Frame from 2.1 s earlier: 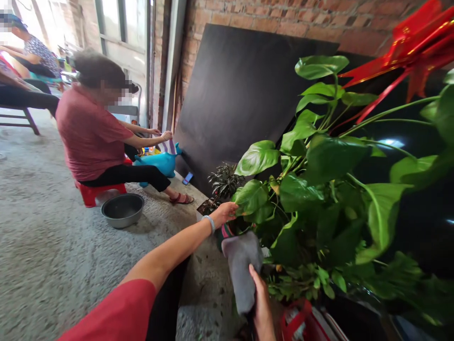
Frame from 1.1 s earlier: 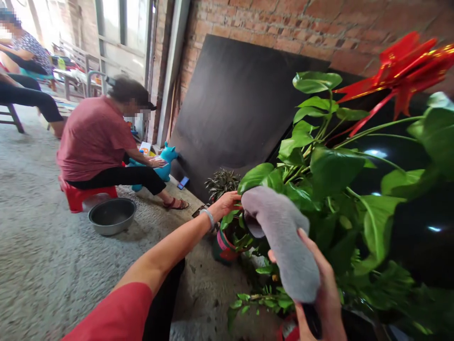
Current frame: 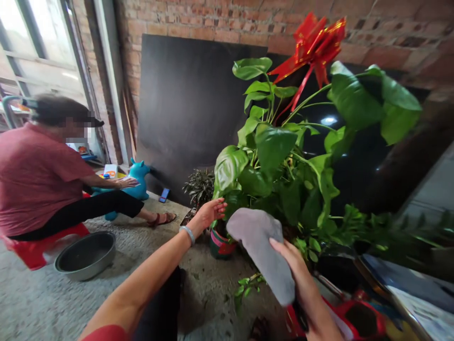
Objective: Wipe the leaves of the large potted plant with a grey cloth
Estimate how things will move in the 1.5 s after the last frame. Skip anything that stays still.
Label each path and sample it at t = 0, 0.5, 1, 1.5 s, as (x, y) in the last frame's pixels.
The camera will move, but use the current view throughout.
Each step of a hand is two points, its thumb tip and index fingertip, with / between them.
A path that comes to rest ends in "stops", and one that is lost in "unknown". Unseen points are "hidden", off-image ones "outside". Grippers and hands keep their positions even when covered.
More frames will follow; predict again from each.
grey cloth: (261, 246) outside (365, 206) (314, 206)
left hand: (222, 201)/(223, 201) (320, 220)/(306, 199) (292, 191)/(291, 195) (287, 195)/(291, 197)
right hand: (275, 230)/(270, 230) outside unknown

